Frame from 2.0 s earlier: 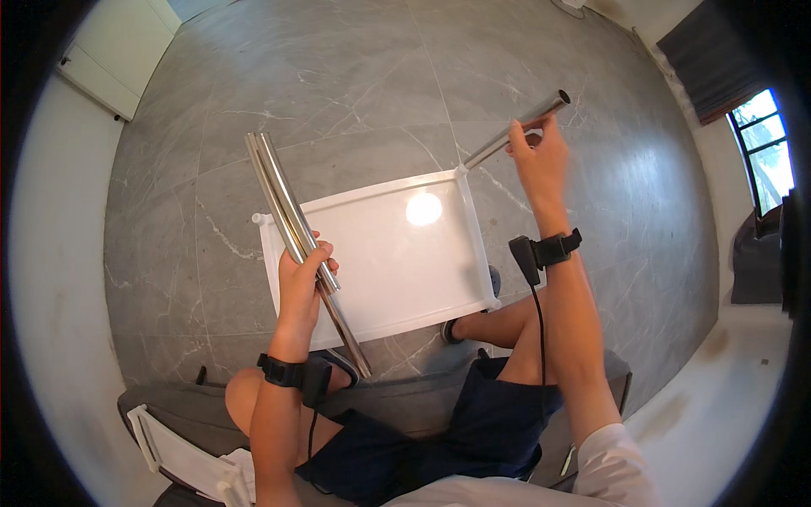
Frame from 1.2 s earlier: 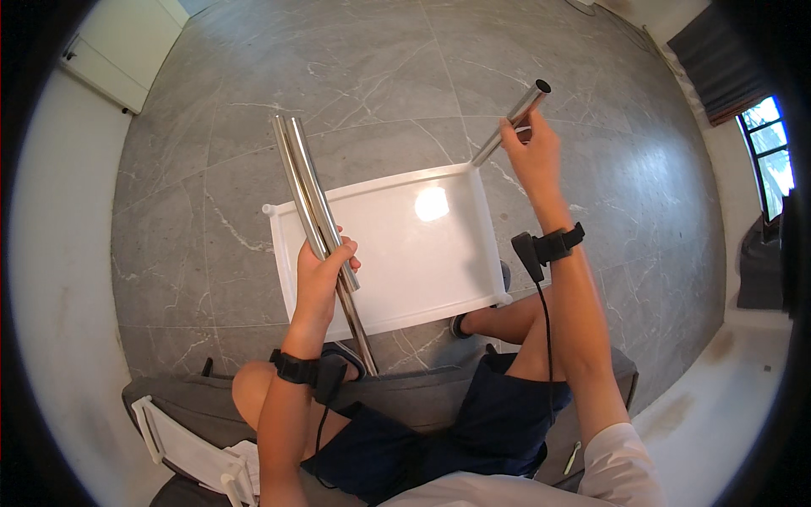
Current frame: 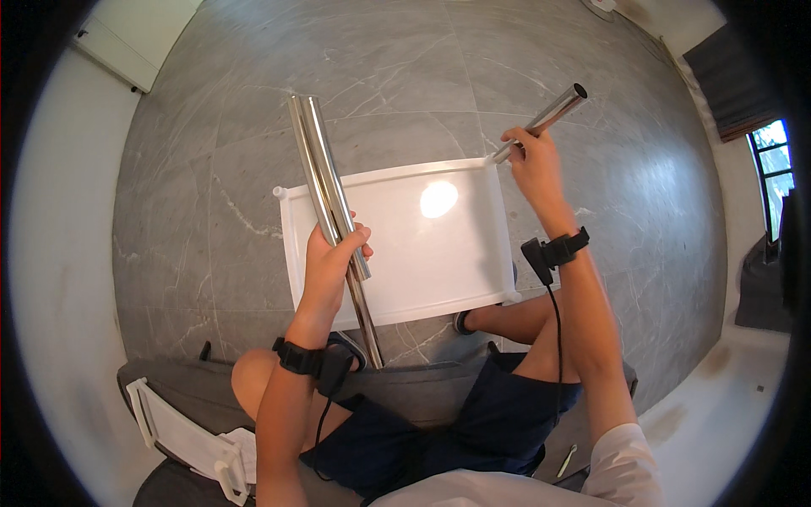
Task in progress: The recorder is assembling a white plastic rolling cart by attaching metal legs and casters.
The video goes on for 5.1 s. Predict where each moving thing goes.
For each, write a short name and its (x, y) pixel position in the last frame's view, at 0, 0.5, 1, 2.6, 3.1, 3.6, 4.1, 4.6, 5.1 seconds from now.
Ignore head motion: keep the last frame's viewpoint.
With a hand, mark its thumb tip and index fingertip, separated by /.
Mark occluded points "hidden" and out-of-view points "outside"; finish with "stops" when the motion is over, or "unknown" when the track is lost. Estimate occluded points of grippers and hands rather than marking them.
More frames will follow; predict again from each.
chrome metal tube: (336, 188) (339, 189) (354, 198) (416, 177) (435, 149) (336, 173) (247, 168) (239, 166) (238, 169)
chrome metal tube: (314, 180) (317, 180) (331, 186) (366, 166) (303, 160) (189, 194) (156, 255) (161, 257) (196, 228)
chrome metal tube: (361, 304) (362, 306) (366, 312) (365, 298) (351, 269) (275, 278) (236, 316) (238, 325) (274, 321)
left hand: (363, 229)/(353, 216) (367, 231)/(356, 216) (379, 242)/(368, 226) (387, 234)/(385, 236) (346, 215)/(346, 213) (240, 222)/(250, 220) (182, 268)/(198, 262) (191, 270)/(207, 268) (237, 257)/(249, 256)
right hand: (517, 148)/(507, 138) (515, 150)/(504, 137) (511, 151)/(497, 138) (423, 188)/(413, 163) (428, 159)/(439, 161) (358, 166)/(368, 152) (269, 147)/(289, 140) (263, 146)/(281, 136) (297, 176)/(310, 160)

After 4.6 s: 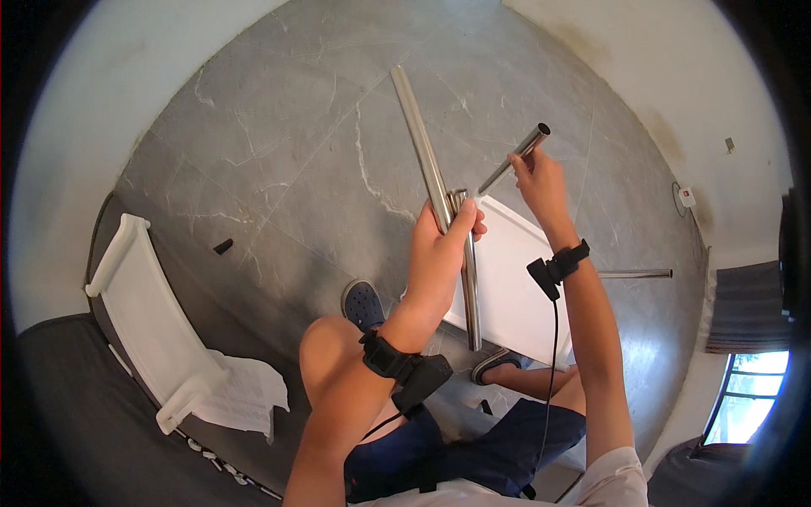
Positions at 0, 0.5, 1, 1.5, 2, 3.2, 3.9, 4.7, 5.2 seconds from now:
chrome metal tube: (422, 150) (464, 164) (573, 249) (572, 264) (596, 270) (586, 267) (596, 265) (592, 250) (612, 269)
chrome metal tube: (469, 271) (500, 289) (560, 328) (569, 323) (542, 268) (547, 258) (579, 248) (420, 279) (397, 285)
left hand: (468, 196)/(470, 206) (494, 220)/(490, 225) (550, 302)/(543, 296) (538, 319)/(537, 307) (517, 222)/(514, 218) (513, 274)/(510, 265) (529, 276)/(542, 261) (431, 275)/(423, 272) (409, 279)/(401, 278)
right hand: (513, 156)/(522, 161) (519, 197)/(522, 191) (566, 290)/(570, 267) (569, 301)/(575, 284) (598, 263)/(587, 265) (578, 267)/(576, 270) (587, 263)/(584, 265) (585, 260)/(584, 255) (604, 281)/(601, 275)

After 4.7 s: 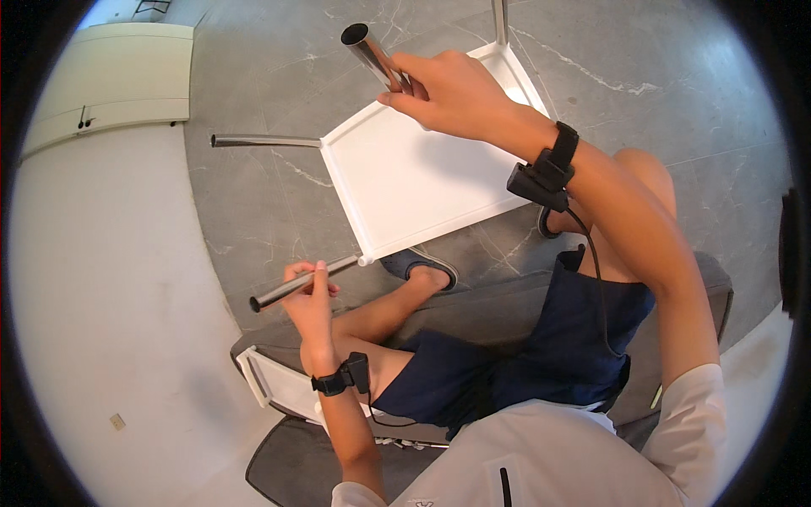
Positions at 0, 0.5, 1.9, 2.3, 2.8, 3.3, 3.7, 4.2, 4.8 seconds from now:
chrome metal tube: (390, 76) (456, 53) (603, 77) (599, 82) (564, 82) (643, 141) (628, 150) (595, 165) (619, 192)
chrome metal tube: (304, 281) (339, 286) (335, 290) (330, 287) stops
left hand: (320, 263)/(313, 267) (331, 267)/(328, 271) (332, 266)/(333, 266) (351, 256)/(345, 252) (356, 249)/(354, 247) stops
right hand: (389, 101)/(400, 87) (433, 86)/(443, 72) (567, 81)/(582, 83) (568, 80)/(568, 81) (534, 86)/(531, 82) (607, 133)/(605, 128) (591, 157)/(593, 151) (579, 174)/(575, 161) (591, 203)/(586, 193)

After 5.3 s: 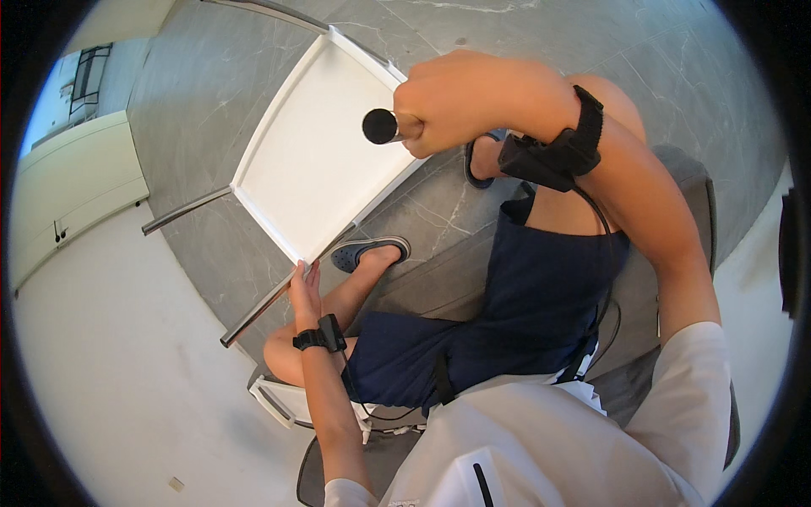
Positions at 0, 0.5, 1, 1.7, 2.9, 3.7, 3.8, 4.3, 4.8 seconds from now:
chrome metal tube: (403, 127) (403, 130) (429, 129) (429, 129) (429, 129) hidden hidden hidden hidden
white plastic tray with handles: (291, 403) (291, 403) (291, 403) (309, 397) (220, 399) (161, 269) (140, 271) (168, 227) (177, 222)
left hand: (299, 260)/(302, 259) (298, 261)/(301, 260) (246, 378)/(249, 358) (324, 394)/(333, 386) (266, 454)/(267, 453) (194, 424)/(178, 406) (195, 422)/(179, 403) (191, 397)/(176, 377) (190, 386)/(176, 369)
right hand: (427, 134)/(447, 127) (434, 149)/(445, 136) (430, 9)/(420, 6) outside outside (308, 264)/(183, 116) (318, 335)/(152, 184) (314, 252)/(208, 169) (331, 222)/(242, 144)

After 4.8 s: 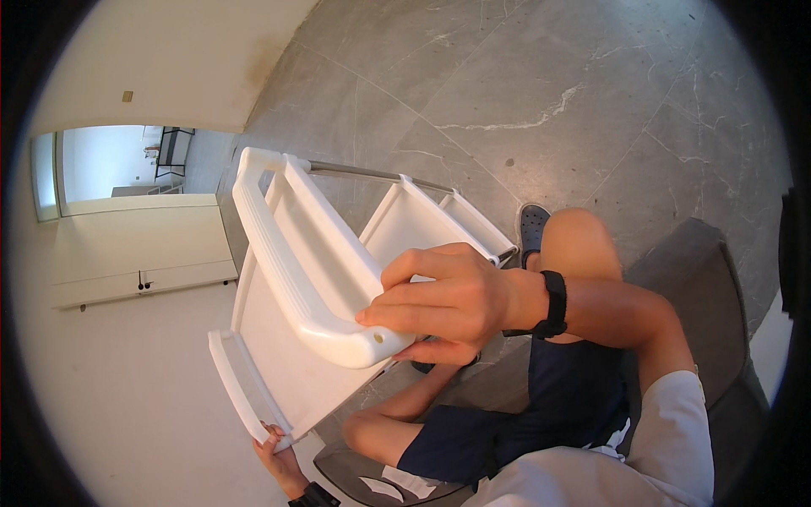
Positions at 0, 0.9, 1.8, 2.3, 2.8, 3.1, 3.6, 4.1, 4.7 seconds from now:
chrome metal tube: hidden hidden (448, 290) (447, 281) (464, 286) (473, 288) stops
white plastic tray with handles: (294, 323) (304, 327) (310, 323) (312, 319) (290, 347) (291, 351) (294, 354) (308, 333) (306, 334)
left hand: (274, 438)/(263, 424) (272, 432)/(266, 420) (274, 428)/(269, 419) (278, 430)/(271, 421) (288, 418)/(284, 406) (280, 413)/(277, 399) (280, 425)/(277, 402) (324, 415)/(304, 407) (328, 412)/(309, 406)
right hand: (407, 347)/(369, 316) (416, 333)/(397, 298) (452, 327)/(439, 310) (463, 314)/(428, 304) (473, 276)/(428, 237) (461, 223)/(439, 192) (464, 236)/(438, 205) (466, 246)/(439, 213) (465, 241)/(443, 212)

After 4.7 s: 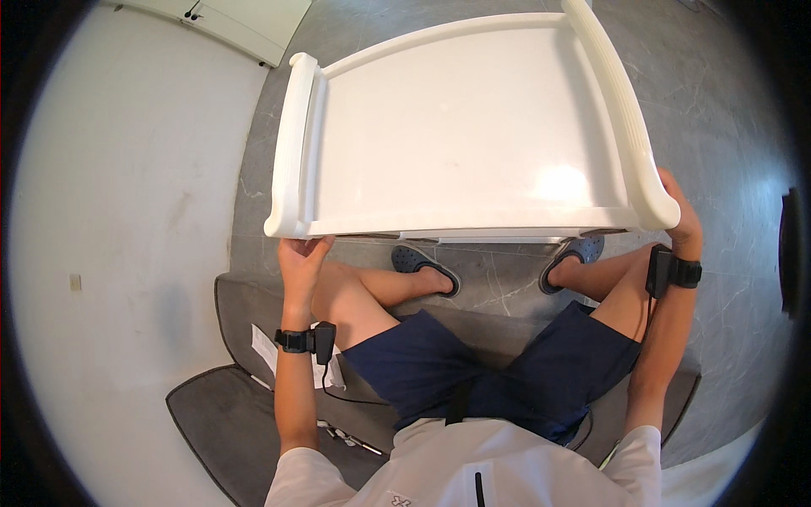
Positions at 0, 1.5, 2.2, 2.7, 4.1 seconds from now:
chrome metal tube: hidden (367, 103) (385, 67) (384, 63) hidden
chrome metal tube: (361, 236) (335, 238) stops
white plastic tray with handles: (454, 133) (569, 85) (592, 86) (586, 90) (470, 131)
left hand: (329, 235)/(311, 214) (348, 150)/(358, 143) (368, 104)/(373, 83) (371, 98)/(375, 84) (319, 137)/(310, 89)
right hand: (634, 199)/(621, 167) (726, 164)/(699, 134) (731, 171)/(706, 149) (734, 174)/(708, 156) (617, 121)/(609, 32)

